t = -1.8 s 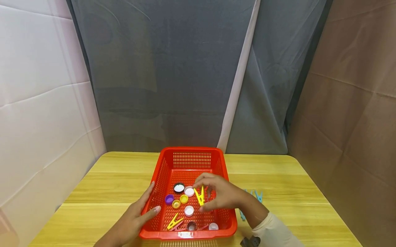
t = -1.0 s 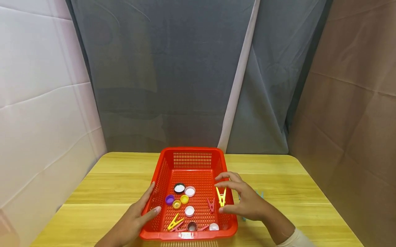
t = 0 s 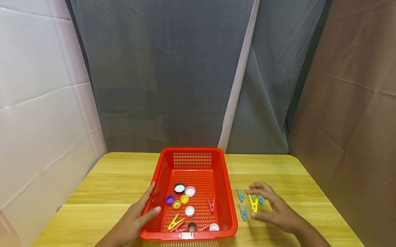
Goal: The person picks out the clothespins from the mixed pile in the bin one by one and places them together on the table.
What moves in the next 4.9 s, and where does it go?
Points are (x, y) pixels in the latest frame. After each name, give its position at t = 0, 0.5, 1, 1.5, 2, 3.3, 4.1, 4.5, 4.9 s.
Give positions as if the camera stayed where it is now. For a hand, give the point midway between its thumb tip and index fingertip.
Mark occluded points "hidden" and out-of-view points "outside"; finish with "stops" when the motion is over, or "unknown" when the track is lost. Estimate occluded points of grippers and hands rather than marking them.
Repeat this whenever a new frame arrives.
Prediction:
yellow clothespin: (254, 204) (257, 208) (254, 212) (254, 214) (253, 215) stops
right hand: (239, 202) (241, 206) (240, 210) (239, 213) (241, 212) (243, 215) (244, 207) (241, 202) (225, 196)

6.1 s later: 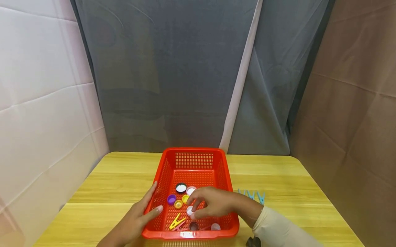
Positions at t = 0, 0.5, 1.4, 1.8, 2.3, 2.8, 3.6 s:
yellow clothespin: (176, 222) (176, 222) (176, 223) (176, 222) (177, 218) (186, 213) (189, 202)
right hand: (182, 212) (178, 220) (179, 223) (179, 224) (177, 219) (175, 212) (176, 203)

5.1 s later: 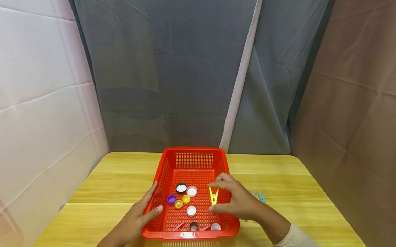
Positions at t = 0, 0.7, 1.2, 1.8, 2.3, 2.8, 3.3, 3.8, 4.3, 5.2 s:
yellow clothespin: hidden (246, 198) (258, 203) (266, 208) (266, 211) (265, 214) (265, 215) stops

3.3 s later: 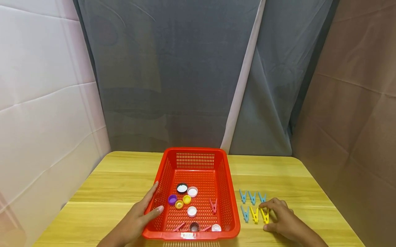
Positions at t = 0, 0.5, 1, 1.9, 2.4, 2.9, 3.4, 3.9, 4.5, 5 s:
right hand: (250, 217) (251, 217) (250, 217) (252, 211) (245, 201) (225, 192) (199, 194) (181, 209) (178, 221) (179, 224)

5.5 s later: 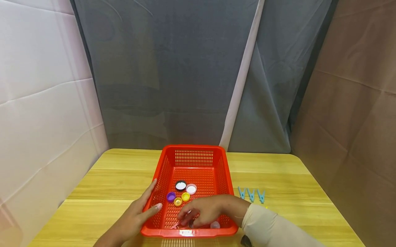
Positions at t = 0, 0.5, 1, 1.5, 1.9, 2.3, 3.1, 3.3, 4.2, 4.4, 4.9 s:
pink clothespin: (178, 224) (178, 221) (181, 218) (183, 210) (186, 207) (188, 206) (189, 201) (188, 201) (192, 199) (194, 197) (205, 202)
right hand: (178, 223) (177, 218) (174, 212) (174, 208) (175, 211) (175, 210) (176, 203) (175, 204) (177, 201) (179, 199) (190, 202)

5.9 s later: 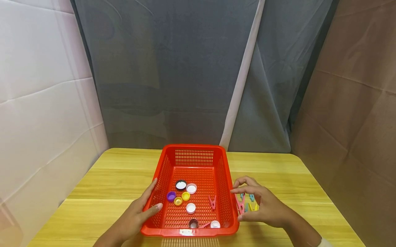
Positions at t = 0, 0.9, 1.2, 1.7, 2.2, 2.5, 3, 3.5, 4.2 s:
pink clothespin: (241, 204) (252, 214) (251, 217) (249, 224) (248, 228) stops
right hand: (225, 203) (237, 211) (236, 214) (234, 222) (233, 226) (233, 228) (232, 228) (231, 227) (238, 229)

